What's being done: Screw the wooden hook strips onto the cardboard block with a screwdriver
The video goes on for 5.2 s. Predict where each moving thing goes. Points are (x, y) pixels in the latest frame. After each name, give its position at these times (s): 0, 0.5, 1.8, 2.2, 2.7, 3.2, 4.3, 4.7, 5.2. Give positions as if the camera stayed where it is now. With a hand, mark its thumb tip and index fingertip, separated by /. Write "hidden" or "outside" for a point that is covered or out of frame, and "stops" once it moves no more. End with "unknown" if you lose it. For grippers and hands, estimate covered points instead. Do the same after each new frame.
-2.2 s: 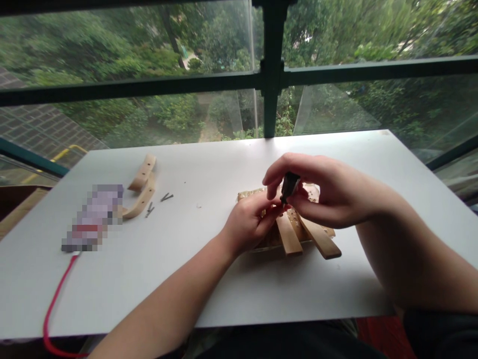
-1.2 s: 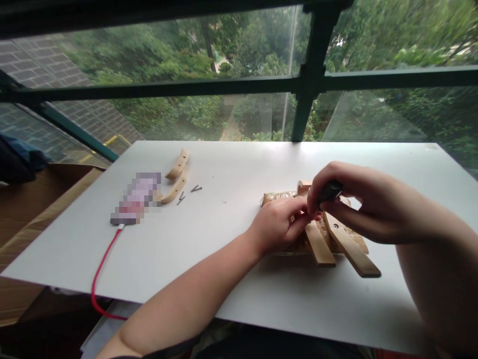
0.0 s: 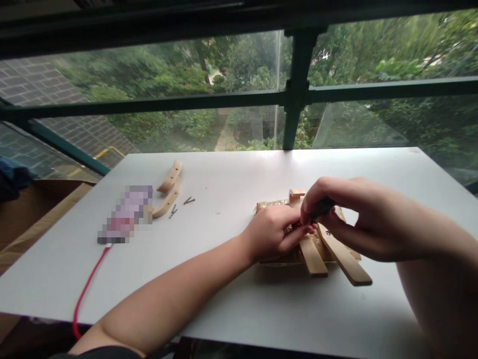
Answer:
black-handled screwdriver: (320, 209) (319, 207) (316, 206) (319, 204) (317, 204) (316, 205) (320, 201) (314, 203) (313, 201)
right hand: (327, 226)/(311, 219) (314, 225)/(311, 217) (308, 226)/(305, 212) (315, 218)/(306, 215) (309, 218)/(308, 211) (311, 221)/(305, 214) (310, 219)/(312, 213) (318, 221)/(301, 205) (312, 218)/(306, 209)

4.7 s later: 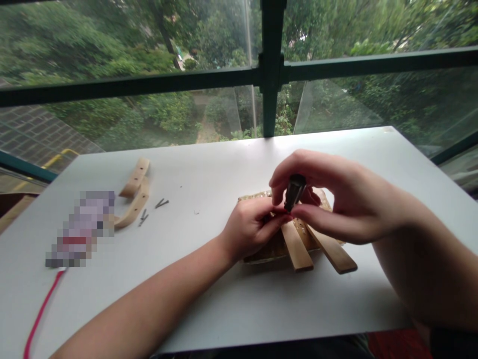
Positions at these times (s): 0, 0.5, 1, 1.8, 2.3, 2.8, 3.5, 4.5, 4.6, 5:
left hand: (290, 217)/(287, 219) (288, 218)/(292, 220) (288, 218)/(288, 218) (289, 218)/(285, 218) (288, 218)/(284, 223) (288, 217)/(281, 220) (287, 218)/(288, 218) (291, 222)/(284, 222) (290, 220)/(286, 219) (289, 219)/(277, 226)
right hand: (299, 213)/(279, 197) (293, 209)/(286, 200) (292, 217)/(280, 201) (287, 213)/(288, 203) (291, 210)/(284, 203) (284, 212)/(286, 200) (285, 208)/(294, 199) (284, 216)/(285, 211) (284, 217)/(285, 210) (294, 213)/(279, 202)

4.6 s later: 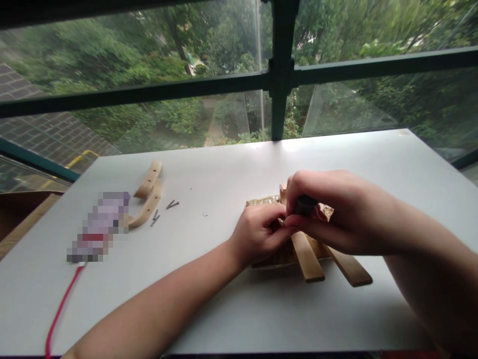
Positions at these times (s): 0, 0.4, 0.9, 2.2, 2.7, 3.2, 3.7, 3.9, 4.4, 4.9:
left hand: (299, 226)/(295, 225) (298, 225)/(286, 232) (299, 226)/(289, 226) (301, 227)/(294, 228) (296, 224)/(296, 221) (298, 223)/(292, 229) (299, 225)/(292, 224) (299, 224)/(290, 226) (296, 225)/(299, 226) (298, 225)/(292, 225)
right hand: (294, 224)/(296, 217) (305, 221)/(289, 208) (299, 222)/(292, 211) (312, 219)/(291, 209) (301, 214)/(301, 204) (316, 218)/(292, 210) (300, 217)/(299, 209) (294, 220)/(299, 210) (307, 216)/(298, 207) (299, 216)/(304, 204)

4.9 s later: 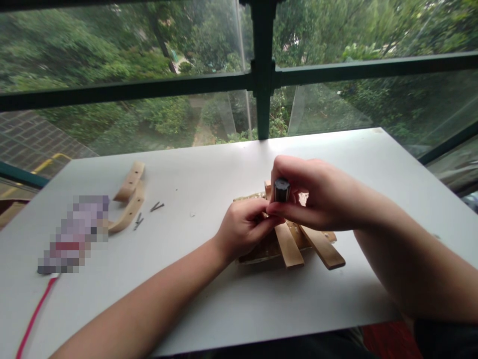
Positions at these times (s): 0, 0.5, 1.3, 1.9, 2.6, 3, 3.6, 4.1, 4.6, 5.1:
black-handled screwdriver: (281, 192) (283, 190) (283, 196) (277, 194) (279, 197) (277, 202) (278, 197) (281, 197) stops
right hand: (279, 209)/(282, 197) (279, 208)/(285, 198) (291, 214)/(269, 201) (275, 216)/(272, 202) (274, 213)/(275, 203) (282, 223)/(266, 211) (274, 214)/(280, 206) (287, 217)/(272, 210) (286, 221)/(265, 209) (279, 215)/(276, 211)

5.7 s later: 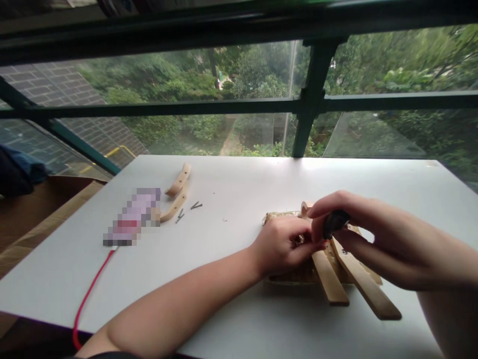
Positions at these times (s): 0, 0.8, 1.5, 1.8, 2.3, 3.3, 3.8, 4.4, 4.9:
left hand: (330, 249)/(316, 248) (321, 241)/(314, 242) (316, 239)/(321, 244) (321, 243)/(318, 245) (323, 243)/(322, 247) (321, 241)/(325, 245) (322, 240)/(313, 243) (320, 240)/(319, 244) (321, 240)/(313, 242)
right hand: (339, 246)/(320, 226) (325, 232)/(339, 223) (330, 233)/(329, 224) (325, 235)/(329, 227) (337, 236)/(323, 227) (337, 234)/(329, 226) (328, 239)/(329, 227) (324, 231)/(329, 225) (327, 239)/(323, 221)

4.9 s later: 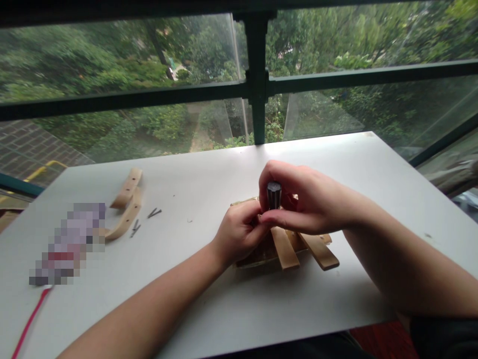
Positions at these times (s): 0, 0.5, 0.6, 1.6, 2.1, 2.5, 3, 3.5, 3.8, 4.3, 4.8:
left hand: (276, 218)/(271, 222) (274, 219)/(277, 224) (276, 221)/(272, 224) (275, 219)/(270, 220) (274, 220)/(276, 223) (275, 220)/(274, 224) (277, 221)/(278, 219) (275, 220)/(277, 221) (275, 220)/(282, 223) (277, 220)/(276, 219) (276, 222)/(280, 218)
right hand: (272, 217)/(266, 201) (273, 210)/(273, 198) (272, 212)/(274, 202) (269, 216)/(273, 200) (271, 213)/(280, 199) (285, 215)/(260, 204) (275, 210)/(273, 200) (293, 212)/(262, 206) (287, 208)/(273, 200) (283, 212)/(266, 198) (276, 208)/(287, 197)

